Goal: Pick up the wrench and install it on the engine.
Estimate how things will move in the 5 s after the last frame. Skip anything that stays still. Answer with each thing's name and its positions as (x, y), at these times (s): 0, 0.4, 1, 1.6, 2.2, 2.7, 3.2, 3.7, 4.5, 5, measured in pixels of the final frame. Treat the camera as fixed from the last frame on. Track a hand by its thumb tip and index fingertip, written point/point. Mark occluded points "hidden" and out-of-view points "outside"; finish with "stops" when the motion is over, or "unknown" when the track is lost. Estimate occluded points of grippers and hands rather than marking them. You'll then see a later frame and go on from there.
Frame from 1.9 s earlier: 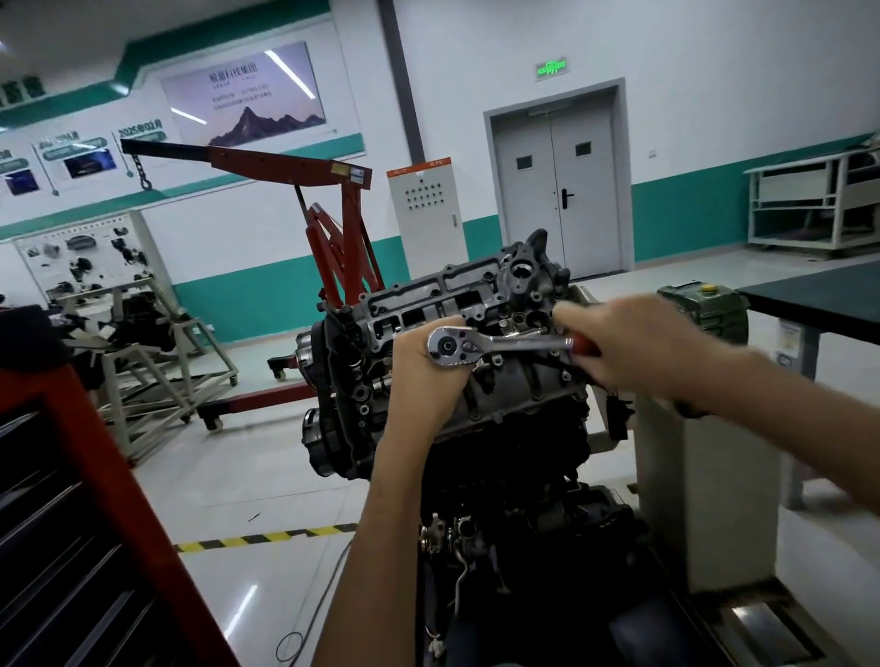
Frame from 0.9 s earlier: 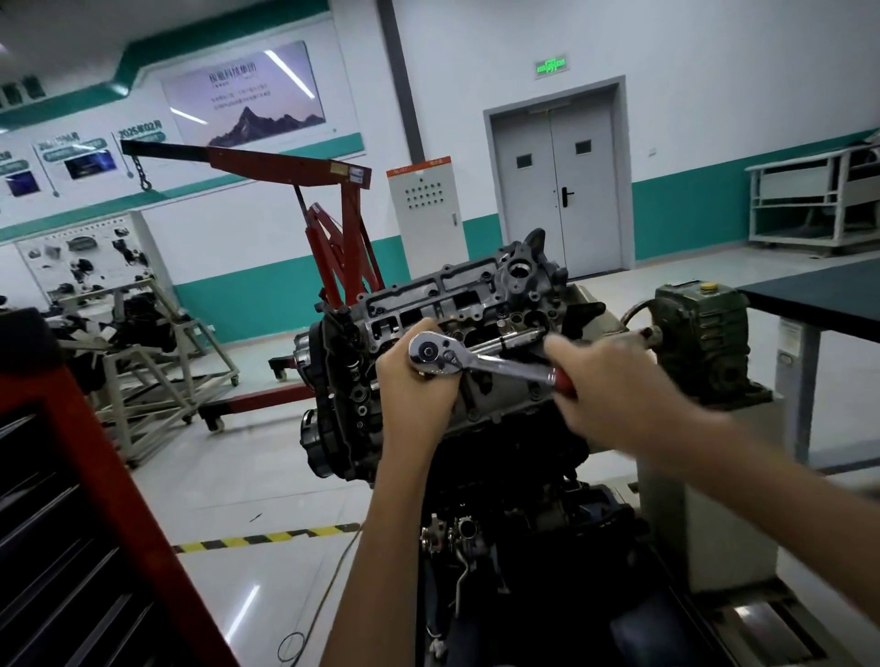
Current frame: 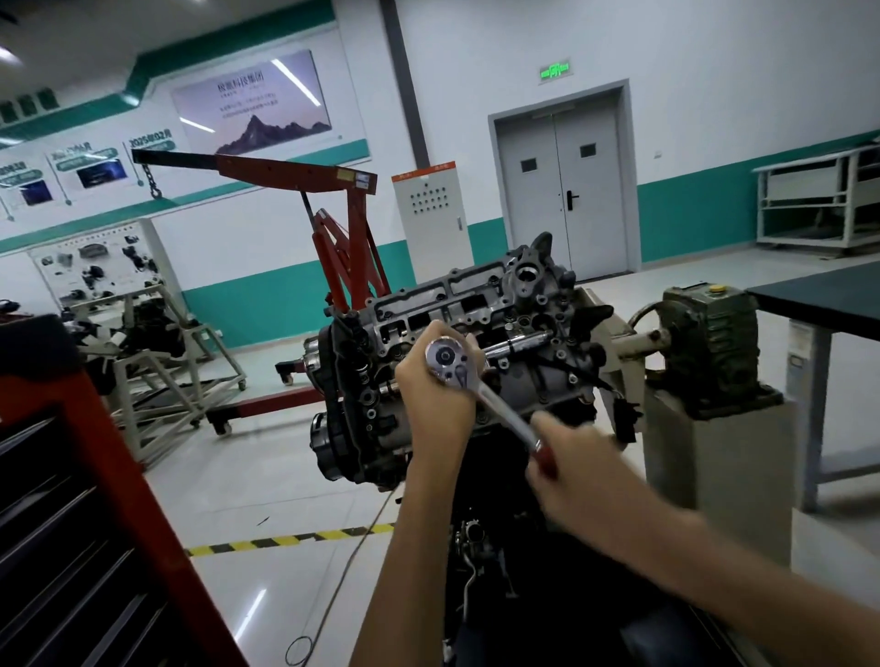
ratchet wrench with red grip and extension: (492, 403) (513, 365) (490, 414) (498, 398) (509, 341) (499, 391) (485, 393) (512, 337) (519, 338) (493, 407)
left hand: (469, 341)/(461, 360) (473, 356)/(462, 375) (480, 341)/(482, 365) (485, 331)/(474, 349) (478, 352)/(473, 368) (469, 337)/(453, 366) (467, 335)/(455, 357) (480, 350)/(472, 366) (493, 355)/(492, 365) (483, 339)/(477, 355)
right hand: (524, 455)/(534, 453) (567, 382)/(572, 377) (502, 481)/(508, 485) (519, 458)/(531, 460) (573, 330)/(567, 322) (542, 446)/(547, 452) (518, 448)/(530, 443) (571, 328)/(565, 316) (577, 326)/(572, 313) (510, 470)/(518, 473)

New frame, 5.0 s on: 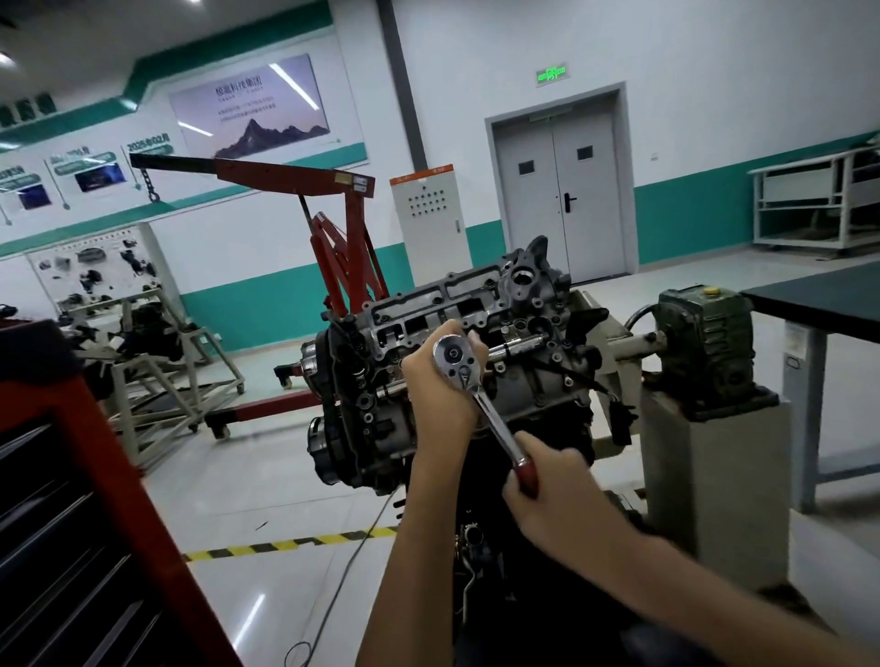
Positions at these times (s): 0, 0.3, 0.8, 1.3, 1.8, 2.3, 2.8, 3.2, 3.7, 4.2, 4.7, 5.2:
ratchet wrench with red grip and extension: (488, 410) (516, 335) (489, 406) (514, 367) (530, 343) (513, 412) (518, 349) (499, 400) (505, 375) (509, 356) (483, 421) (494, 361)
left hand: (477, 342)/(472, 358) (484, 354)/(494, 368) (482, 336)/(486, 354) (483, 347)/(476, 357) (496, 345)/(497, 358) (498, 336)/(501, 338) (483, 344)/(467, 364) (487, 341)/(478, 360) (474, 347)/(466, 358) (470, 359)/(467, 373) (480, 340)/(474, 361) (460, 362)/(449, 372)
right hand: (505, 472)/(513, 475) (575, 322)/(565, 307) (510, 473)/(513, 474) (566, 401)/(567, 402) (590, 342)/(594, 339) (510, 481)/(523, 491) (579, 349)/(578, 344) (521, 460)/(534, 463) (555, 408)/(556, 402) (565, 361)/(566, 351) (479, 490)/(490, 494) (554, 361)/(552, 344)

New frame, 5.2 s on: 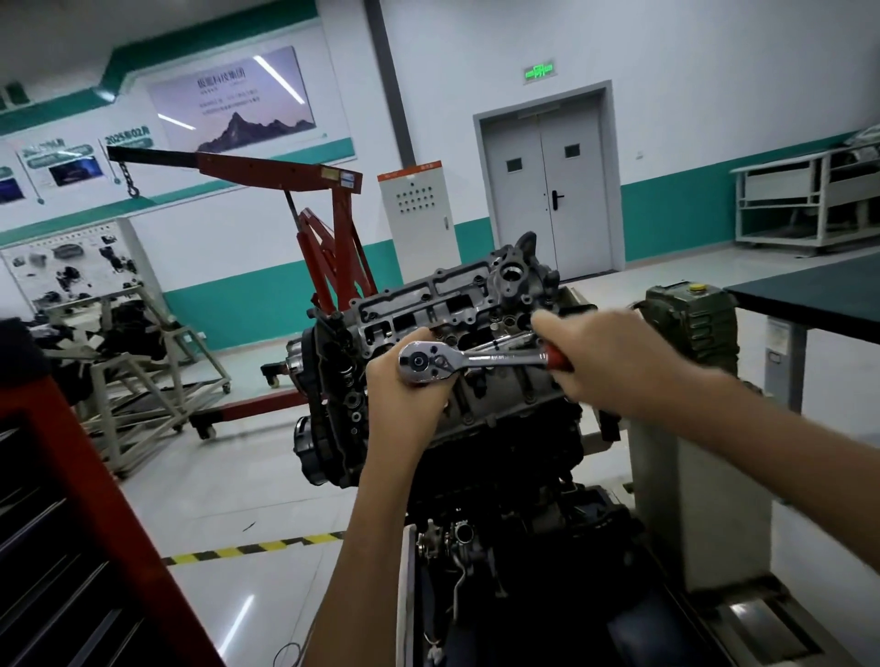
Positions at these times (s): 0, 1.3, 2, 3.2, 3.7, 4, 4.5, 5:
ratchet wrench with red grip and extension: (484, 359) (489, 375) (486, 397) (499, 366) (506, 367) (501, 362) (487, 371) (493, 397)
left hand: (450, 360)/(438, 371) (452, 352)/(443, 368) (458, 350)/(472, 347) (462, 344)/(446, 370) (474, 343)/(464, 369) (472, 350)/(453, 368) (453, 354)/(441, 374) (477, 334)/(474, 347)
right hand: (544, 358)/(542, 341) (540, 416)/(541, 412) (519, 455)/(528, 450) (555, 380)/(555, 373) (559, 392)/(561, 387) (563, 368)/(563, 363) (545, 392)/(546, 387) (514, 458)/(519, 450)

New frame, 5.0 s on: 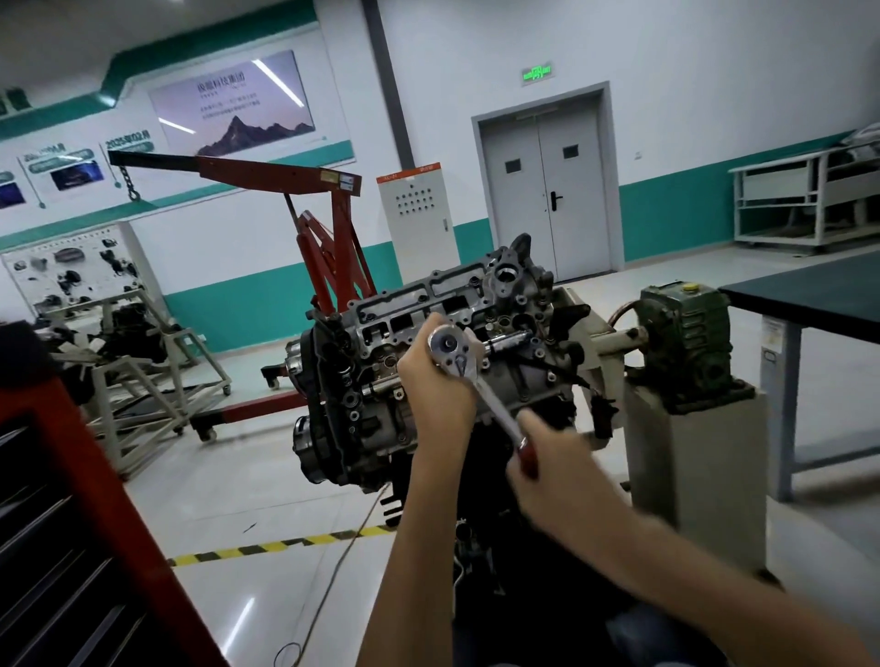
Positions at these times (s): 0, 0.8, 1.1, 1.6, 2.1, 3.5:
ratchet wrench with red grip and extension: (485, 395) (463, 404) (494, 368) (472, 405) (498, 341) (509, 360)
left hand: (470, 334)/(466, 346) (454, 328)/(455, 329) (456, 344)/(458, 360) (465, 332)/(471, 341) (466, 354)/(465, 362) (473, 350)/(459, 373)
right hand: (506, 454)/(511, 446) (464, 473)/(474, 471) (547, 403)/(540, 397) (476, 478)/(485, 485) (561, 337)/(555, 328) (565, 383)/(561, 374)

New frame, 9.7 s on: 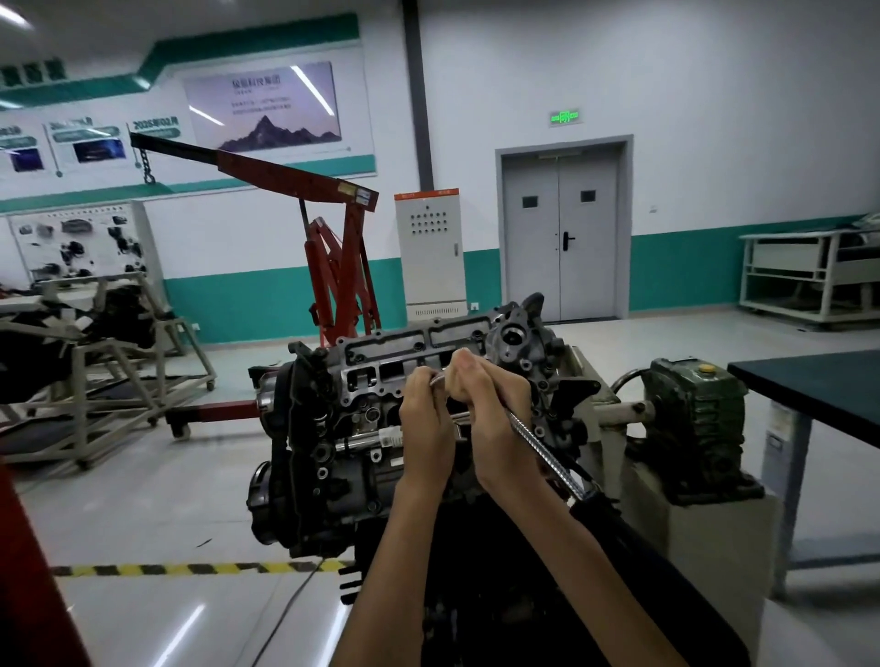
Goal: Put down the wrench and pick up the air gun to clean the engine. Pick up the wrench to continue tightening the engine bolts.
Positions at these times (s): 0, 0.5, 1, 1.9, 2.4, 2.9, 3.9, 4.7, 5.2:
flexible magnetic pickup tool with black handle: (529, 437) (639, 359) (693, 281) hidden hidden hidden hidden hidden hidden
left hand: (442, 371)/(454, 376) (470, 358)/(466, 366) (423, 412)/(413, 384) (799, 354)/(786, 370) outside unknown
right hand: (465, 349)/(463, 404) (565, 277)/(569, 340) (678, 234)/(681, 297) outside unknown

